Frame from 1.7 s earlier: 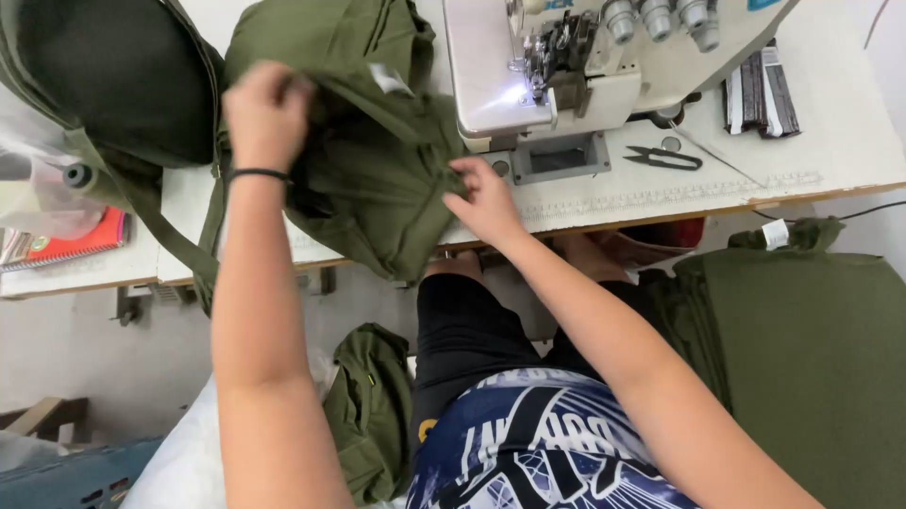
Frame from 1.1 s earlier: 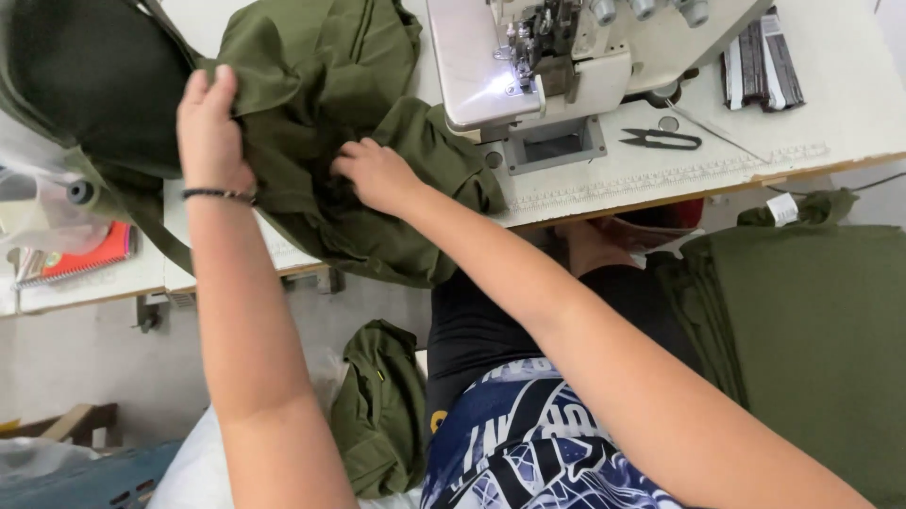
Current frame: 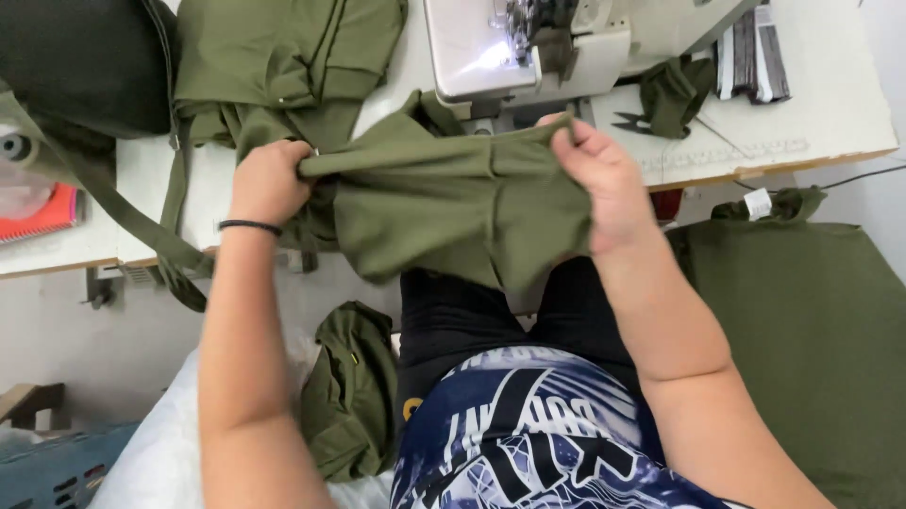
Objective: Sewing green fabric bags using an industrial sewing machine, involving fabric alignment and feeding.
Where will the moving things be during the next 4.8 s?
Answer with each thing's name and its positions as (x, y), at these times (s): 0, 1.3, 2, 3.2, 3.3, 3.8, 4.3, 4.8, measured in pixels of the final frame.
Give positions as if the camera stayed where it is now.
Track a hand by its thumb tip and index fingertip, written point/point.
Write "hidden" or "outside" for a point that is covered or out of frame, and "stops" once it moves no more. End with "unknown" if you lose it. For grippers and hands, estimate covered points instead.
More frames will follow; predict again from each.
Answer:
olive green garment: (432, 198) (378, 73) (349, 51) (358, 55) (352, 54) (360, 52) (346, 82) (346, 82)
green fabric cuff band: (679, 88) (679, 88) (679, 88) (679, 88) (679, 88) (679, 88) (653, 58) (609, 128)
left hand: (304, 177)/(312, 160) outside (479, 18)/(467, 17) (488, 14)/(477, 17) (483, 50)/(462, 43) (482, 20)/(460, 18) (609, 127)/(590, 79) (577, 140)/(582, 123)
right hand: (553, 136)/(536, 122) (498, 31)/(534, 25) (509, 82)/(496, 46) (527, 101)/(516, 78) (524, 102)/(521, 66) (532, 130)/(556, 106) (694, 49)/(689, 35) (658, 131)/(661, 117)

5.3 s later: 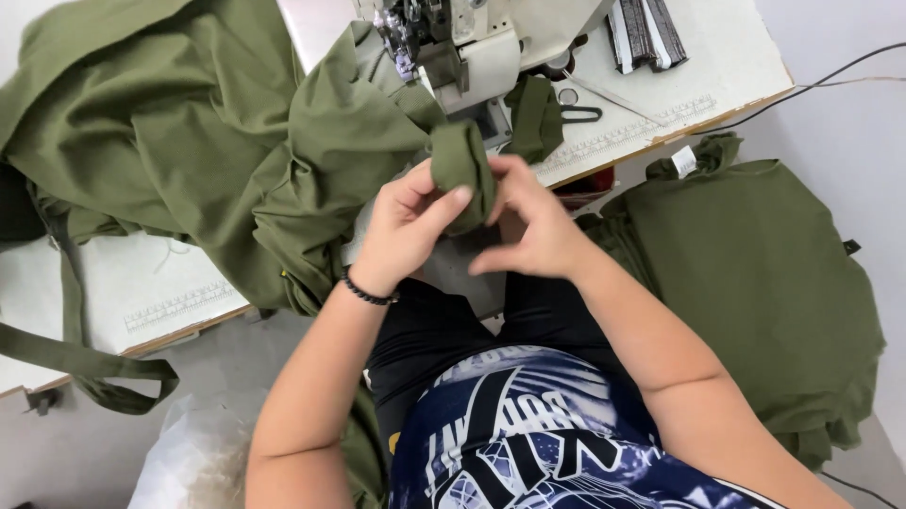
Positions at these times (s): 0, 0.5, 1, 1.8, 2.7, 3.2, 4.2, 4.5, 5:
olive green garment: (219, 148) (219, 148) (219, 148) (219, 148) (217, 114) stops
green fabric cuff band: (462, 170) (447, 251) (450, 240) (457, 268) (408, 136) (413, 177) (410, 212) (410, 214) (413, 205)
left hand: (465, 192)/(472, 177) (453, 235)/(445, 261) (448, 266)/(435, 255) (452, 274)/(461, 281) (386, 133)/(399, 119) (400, 175)/(405, 167) (391, 191)/(399, 203) (396, 195)/(396, 200) (402, 193)/(375, 195)
right hand: (474, 269)/(489, 221) (464, 235)/(481, 218) (445, 263)/(447, 243) (457, 293)/(446, 250) (426, 123)/(456, 124) (423, 154)/(453, 145) (428, 202)/(436, 205) (412, 220)/(443, 201) (433, 197)/(444, 206)

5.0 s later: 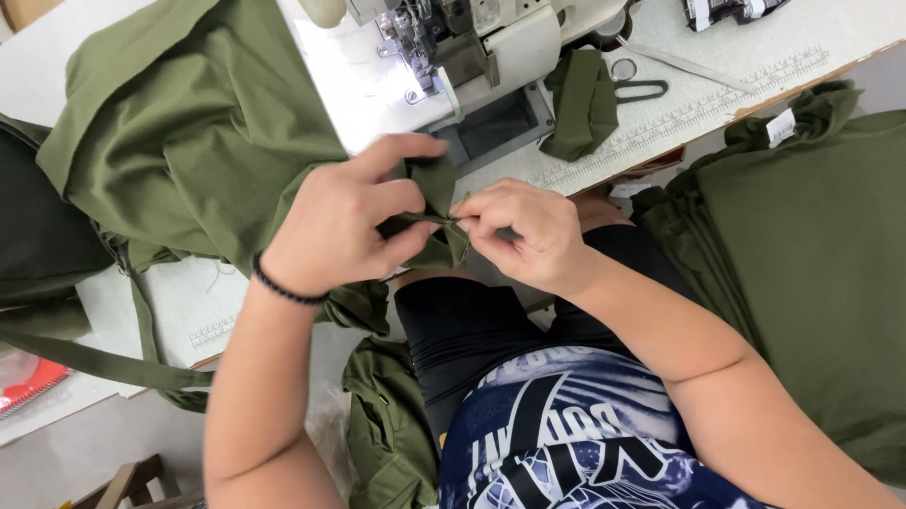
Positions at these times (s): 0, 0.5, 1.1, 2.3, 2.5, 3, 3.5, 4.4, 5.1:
olive green garment: (234, 156) (229, 150) (212, 183) (229, 157) (235, 141) (222, 159) (194, 196) (177, 212) (217, 213)
green fabric cuff band: (442, 233) (439, 233) (419, 246) (415, 113) (411, 112) (412, 111) (391, 126) (382, 117) (400, 127)
left hand: (428, 220)/(399, 227) (414, 196)/(387, 233) (405, 241)/(371, 252) (378, 70)/(383, 70) (386, 57)/(372, 64) (369, 20)/outside (337, 125)/(349, 126) (364, 140)/(369, 134) (269, 43)/(276, 24)
right hand: (463, 223)/(476, 233) (463, 225)/(450, 223) (459, 235)/(441, 234) (458, 121)/(431, 107) (447, 114)/(466, 77) (436, 79)/(468, 74) (444, 128)/(398, 98) (409, 126)/(408, 92) (395, 159)/(395, 75)

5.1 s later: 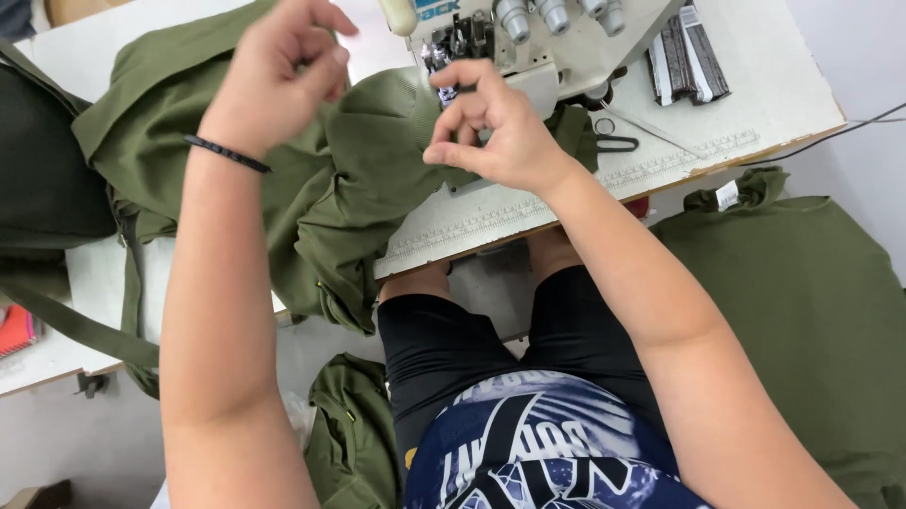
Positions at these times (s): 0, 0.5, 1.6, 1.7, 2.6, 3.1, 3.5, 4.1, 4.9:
olive green garment: (276, 170) (253, 155) (263, 144) (262, 139) (269, 144) (266, 146) (260, 146) (275, 145) (279, 140)
green fabric cuff band: (430, 134) (439, 142) (435, 135) (433, 134) (399, 97) (387, 107) (381, 111) (400, 116) (441, 151)
left hand: (338, 52)/(348, 38) (425, 129)/(414, 137) (417, 89)/(391, 86) (416, 89)/(393, 89) (369, 88)/(360, 36) (339, 83)/(370, 49) (323, 81)/(337, 46) (365, 106)/(360, 55) (434, 124)/(409, 112)
right hand: (424, 157)/(436, 90) (441, 191)/(450, 125) (438, 182)/(461, 142) (438, 182)/(461, 141) (419, 137)/(441, 79) (417, 144)/(452, 95) (415, 142)/(454, 100) (424, 156)/(453, 113) (452, 207)/(468, 203)

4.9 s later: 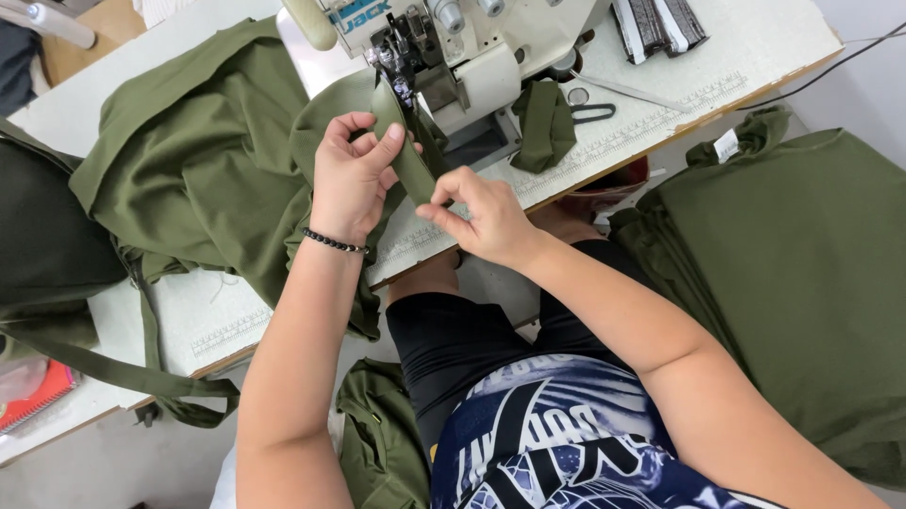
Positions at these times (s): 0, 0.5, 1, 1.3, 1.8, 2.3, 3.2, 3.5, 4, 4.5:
olive green garment: (241, 170) (220, 186) (219, 171) (214, 176) (239, 161) (245, 159) (256, 169) (247, 162) (240, 152) (243, 167)
green fabric cuff band: (405, 153) (411, 148) (377, 145) (387, 143) (418, 173) (427, 168) (425, 180) (414, 161) (408, 150) (416, 154)
left hand: (394, 127)/(370, 118) (351, 141)/(353, 128) (359, 184)/(356, 174) (372, 176)/(370, 174) (404, 209)/(387, 200) (428, 189)/(429, 182) (382, 182)/(375, 170) (375, 170)/(370, 157) (393, 181)/(384, 201) (360, 132)/(362, 133)
right hand: (422, 208)/(436, 202) (440, 185)/(442, 186) (379, 128)/(379, 120) (410, 207)/(416, 167) (433, 218)/(435, 174) (435, 221)/(450, 202) (452, 245)/(479, 260) (442, 222)/(468, 232) (427, 174)/(443, 179) (439, 202)/(474, 218)

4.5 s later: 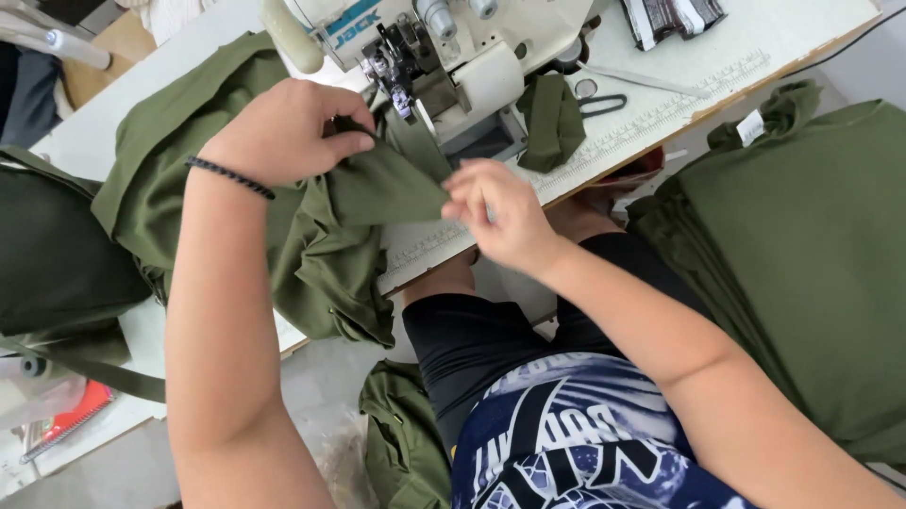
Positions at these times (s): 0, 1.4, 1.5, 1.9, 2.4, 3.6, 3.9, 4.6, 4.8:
olive green garment: (248, 184) (212, 197) (217, 185) (231, 173) (212, 204) (234, 187) (234, 192) stops
green fabric cuff band: (419, 158) (405, 155) (410, 151) (432, 174) (402, 144) (389, 120) (390, 139) (382, 128) (399, 133)
left hand: (362, 140)/(364, 140) (408, 207)/(395, 216) (406, 204)/(397, 214) (399, 191)/(378, 179) (369, 113)/(347, 107) (358, 116)/(365, 118) (414, 188)/(424, 192) (411, 165)/(417, 170) (423, 187)/(430, 196)
right hand: (446, 206)/(481, 221) (421, 212)/(461, 212) (424, 206)/(470, 216) (463, 223)/(503, 243) (438, 156)/(465, 174) (404, 115)/(432, 99) (441, 149)/(444, 160) (422, 143)/(423, 132) (457, 133)/(478, 127)

